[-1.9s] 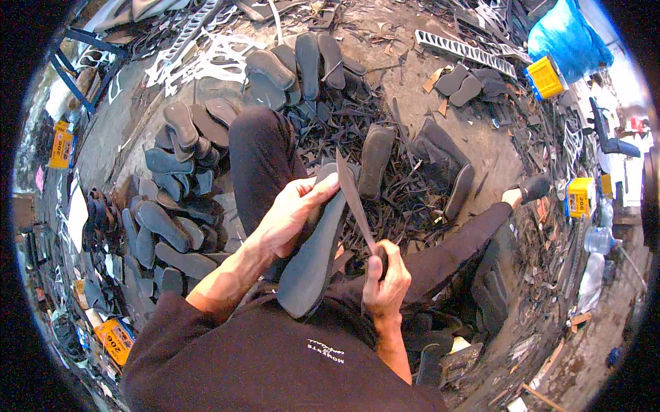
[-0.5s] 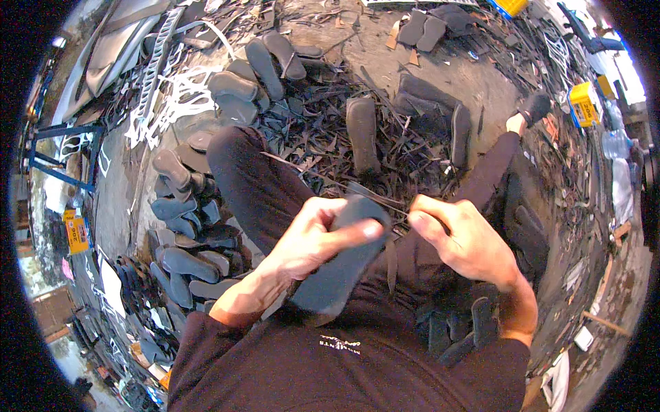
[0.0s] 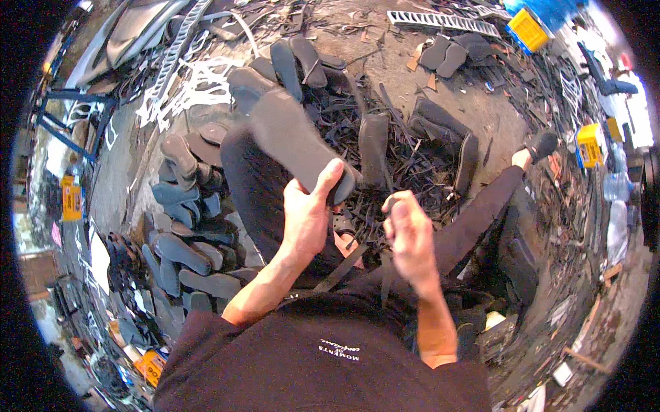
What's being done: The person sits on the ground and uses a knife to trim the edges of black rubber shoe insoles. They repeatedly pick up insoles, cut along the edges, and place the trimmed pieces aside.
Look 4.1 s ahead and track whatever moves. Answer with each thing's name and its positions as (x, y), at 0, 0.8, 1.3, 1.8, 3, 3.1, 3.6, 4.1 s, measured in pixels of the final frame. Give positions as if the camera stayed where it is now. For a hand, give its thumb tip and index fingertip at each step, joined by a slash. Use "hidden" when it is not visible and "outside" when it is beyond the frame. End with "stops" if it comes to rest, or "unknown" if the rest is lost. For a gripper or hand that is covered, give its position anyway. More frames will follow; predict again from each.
long knife: (377, 160) (331, 196) (346, 177) (363, 157) (382, 170) (428, 164) (363, 201) (350, 140)
black rubber insole: (299, 144) (292, 170) (318, 183) (326, 208) (331, 251) (302, 165) (293, 153) (275, 158)
left hand: (334, 162)/(333, 165) (314, 198)/(322, 194) (344, 223)/(351, 220) (321, 152)/(332, 158) (363, 237)/(350, 229) (300, 158)/(300, 161) (320, 159)/(321, 158) (319, 205)/(315, 191)
right hand: (394, 203)/(388, 209) (358, 228)/(362, 239) (350, 152)/(346, 166) (370, 212)/(363, 213) (413, 206)/(396, 230) (439, 200)/(412, 224) (379, 245)/(379, 249) (369, 175)/(344, 202)

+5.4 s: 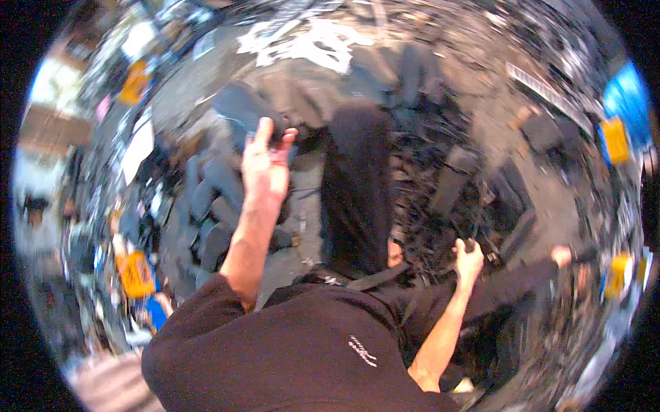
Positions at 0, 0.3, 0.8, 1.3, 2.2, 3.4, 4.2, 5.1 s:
long knife: (475, 227) (481, 220) (493, 206) (459, 236) (454, 224) (508, 228) (415, 186) (458, 166)
black rubber insole: (251, 115) (207, 213) (225, 225) stops
black rubber insole: (452, 180) (447, 183) (461, 193) (479, 202) (453, 221) (470, 177) (409, 159) (435, 192)
left hand: (266, 121)/(268, 118) (232, 192)/(236, 193) (446, 207)/(433, 195) (465, 202)/(461, 206) (459, 169)/(454, 180) (430, 152)/(424, 152) (396, 190)/(395, 191) (405, 231)/(407, 233)
right hand: (461, 239)/(474, 237) (435, 202)/(464, 192) (466, 228)/(461, 216) (451, 276)/(440, 280) (447, 267)/(437, 268) (496, 261)/(463, 270) (425, 214)/(418, 230) (441, 205)/(430, 204)

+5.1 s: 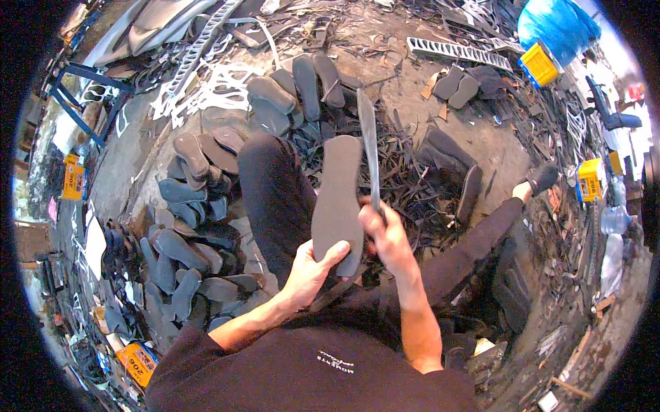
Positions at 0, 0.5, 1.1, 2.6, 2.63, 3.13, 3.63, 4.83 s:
long knife: (372, 160) (450, 219) (378, 232) (341, 212) (341, 213) (446, 172) (462, 157) (402, 175)
black rubber insole: (338, 204) (335, 255) (339, 276) (313, 189) (314, 189) (376, 200) (400, 191) hidden
black rubber insole: (469, 194) (469, 194) (469, 194) (469, 194) (469, 194) (469, 194) (469, 194) (381, 170)
left hand: (341, 242)/(346, 242) (338, 190)/(347, 198) (363, 229)/(372, 232) (324, 217)/(337, 220) (323, 221)/(336, 223) (368, 262)/(346, 224) (355, 249)/(355, 232) (389, 197)/(389, 187)
right hand: (367, 204)/(360, 206) (400, 258)/(401, 263) (396, 275)/(399, 270) (361, 254)/(363, 258) (359, 250)/(359, 256) (396, 204)/(398, 201) (421, 184)/(416, 187) (375, 224)/(396, 215)

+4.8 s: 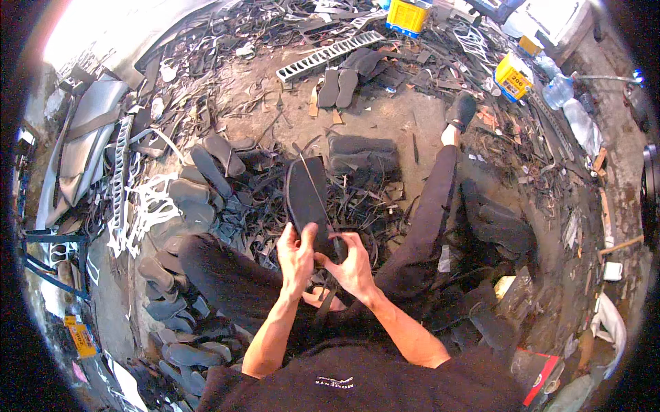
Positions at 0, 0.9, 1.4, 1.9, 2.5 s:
long knife: (318, 201) (314, 199) (316, 185) (317, 245) (308, 228)
black rubber insole: (308, 204) (321, 218) (327, 264) (308, 261) (288, 278)
left hand: (313, 227)/(311, 218) (301, 230)/(308, 222) (287, 227)/(294, 226) (259, 211)/(281, 222) (291, 261)/(290, 249)
right hand: (318, 255)/(334, 236) (338, 227)/(341, 229) (314, 254)/(321, 245) (342, 279)/(349, 276) (353, 253)/(357, 270)

